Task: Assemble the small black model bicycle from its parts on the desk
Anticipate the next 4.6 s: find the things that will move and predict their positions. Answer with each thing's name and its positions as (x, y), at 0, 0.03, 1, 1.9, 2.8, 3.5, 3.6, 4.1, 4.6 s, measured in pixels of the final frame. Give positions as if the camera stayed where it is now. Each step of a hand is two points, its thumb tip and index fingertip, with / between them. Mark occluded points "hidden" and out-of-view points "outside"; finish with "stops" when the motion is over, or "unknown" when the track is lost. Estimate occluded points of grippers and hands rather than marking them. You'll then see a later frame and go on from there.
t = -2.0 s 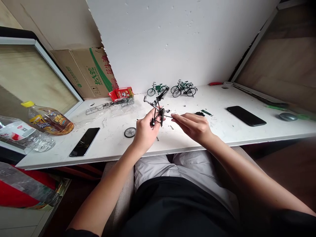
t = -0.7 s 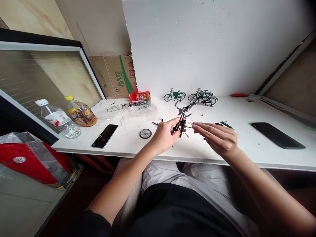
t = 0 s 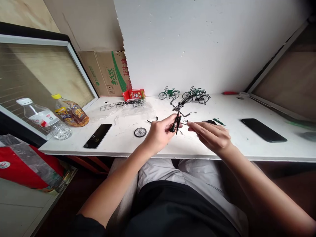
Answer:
left hand: (177, 127)/(182, 118) (177, 128)/(182, 118) (179, 127)/(182, 116) (175, 125)/(177, 114) (173, 127)/(178, 119) (173, 126)/(177, 117) (173, 126)/(177, 116) (177, 126)/(178, 119) (177, 126)/(178, 121)
right hand: (195, 130)/(189, 124) (195, 130)/(189, 124) (192, 128)/(188, 130) (188, 127)/(187, 126) (187, 127)/(188, 134) (185, 124)/(186, 134) (185, 127)/(185, 131) (185, 130)/(184, 132) (185, 128)/(183, 134)

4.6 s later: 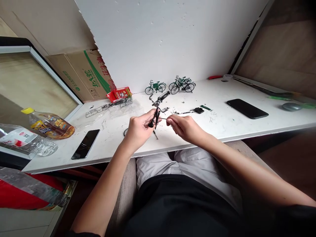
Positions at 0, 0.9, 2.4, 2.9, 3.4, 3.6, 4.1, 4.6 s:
small black-handled screwdriver: (165, 119) (164, 119) (162, 122) (160, 121) (162, 123) (162, 122) (161, 121) (181, 109)
left hand: (160, 120)/(162, 115) (156, 120)/(160, 112) (156, 122)/(157, 113) (156, 122)/(156, 113) (158, 124)/(158, 114) (158, 123)/(158, 115) (156, 120)/(156, 112) (159, 121)/(161, 114)
right hand: (168, 121)/(169, 127) (166, 116)/(166, 125) (163, 119)/(163, 132) (164, 127)/(161, 125) (165, 127)/(165, 129) (165, 126)/(164, 130) (164, 119)/(164, 130) (168, 116)/(178, 118)

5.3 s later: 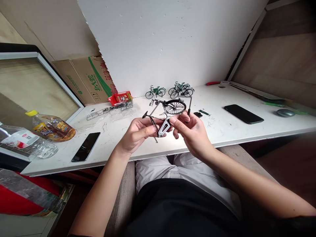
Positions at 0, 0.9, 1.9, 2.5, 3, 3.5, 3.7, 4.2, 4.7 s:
black model bicycle: (164, 116) (165, 119) (161, 137) (162, 142) (159, 138) (169, 143) (173, 152) (177, 157) (174, 151)
small black-handled screwdriver: (190, 109) (205, 124) (223, 122) (230, 124) (219, 122) (227, 135) (253, 156) (247, 160) (262, 146)
left hand: (159, 127)/(164, 122) (159, 120)/(168, 123) (179, 151)/(172, 130) (176, 150)/(171, 135) (179, 150)/(168, 132) (170, 147)/(172, 141) (169, 157)/(176, 153) (170, 154)/(180, 156) (169, 145)/(172, 147)
right hand: (171, 119)/(187, 123) (173, 126)/(189, 131) (172, 141)/(206, 140) (174, 139)/(204, 139) (170, 137)/(194, 134) (175, 140)/(209, 143) (182, 147)/(219, 156) (186, 150)/(217, 160) (179, 152)/(221, 155)

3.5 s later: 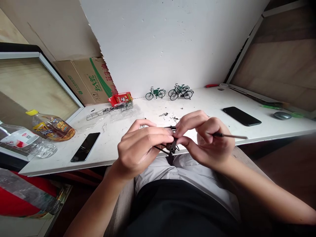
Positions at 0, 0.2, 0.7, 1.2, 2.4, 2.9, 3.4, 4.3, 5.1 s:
black model bicycle: (169, 144) (173, 152) (177, 156) (175, 151) (179, 152) (184, 158) (185, 161) (171, 141) (169, 115)
small black-handled screwdriver: (225, 136) (249, 156) (243, 160) (257, 146) (208, 115) (200, 132) (199, 135) (190, 112) (186, 106)
left hand: (170, 147)/(172, 141) (169, 156)/(176, 153) (170, 154)/(180, 156) (169, 145)/(172, 147) (174, 154)/(178, 158) (175, 156)/(185, 163) (176, 155)/(184, 164) (165, 140)/(170, 147) (167, 129)/(158, 113)
right hand: (175, 140)/(208, 144) (182, 147)/(217, 156) (185, 151)/(215, 160) (179, 152)/(220, 155) (212, 118)/(210, 112) (217, 121)/(198, 130) (211, 122)/(197, 134) (194, 112)/(189, 127) (172, 122)/(184, 118)

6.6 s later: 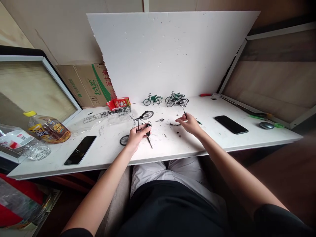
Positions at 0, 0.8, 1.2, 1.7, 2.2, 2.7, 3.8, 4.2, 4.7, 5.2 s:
black model bicycle: (144, 123) (153, 126) (152, 126) (150, 126) (149, 125) (150, 127) stops
small black-handled screwdriver: (185, 114) (175, 119) (176, 119) (168, 124) (173, 116) (168, 119) (167, 121) (168, 121) (170, 123) (172, 126)
small black pedal part: (171, 124) (171, 124) (171, 124) (165, 128) (157, 129) (154, 133) (155, 132) (153, 132) stops
left hand: (153, 128)/(149, 125) (161, 134)/(159, 131) (161, 134)/(158, 130) (160, 133)/(157, 129) (158, 132)/(155, 129) stops
right hand: (178, 120)/(184, 120) (174, 123)/(175, 123) (174, 124)/(177, 123) (168, 128)/(169, 128) (161, 128)/(172, 124) (158, 133)/(168, 128) (159, 134)/(168, 130) (158, 134)/(166, 131) (158, 132)/(168, 131) (159, 131)/(169, 133)

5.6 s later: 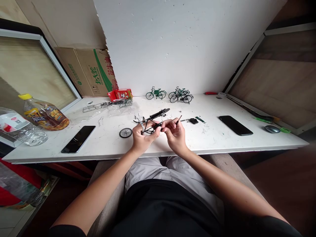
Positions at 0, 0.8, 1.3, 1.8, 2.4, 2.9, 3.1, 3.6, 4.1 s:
small black-handled screwdriver: (178, 120) (175, 110) (168, 110) (170, 104) (159, 108) (157, 110) (157, 110) (156, 109) (164, 105)
left hand: (159, 128)/(159, 124) (153, 122)/(152, 123) (154, 122)/(153, 125) (153, 122)/(153, 126) stops
right hand: (164, 126)/(173, 129) (172, 117)/(175, 114) (168, 119)/(169, 114) (162, 113)/(168, 110) (152, 124)/(161, 115) (151, 125)/(158, 117) (151, 125)/(158, 117) (150, 123)/(159, 115) (156, 120)/(166, 113)

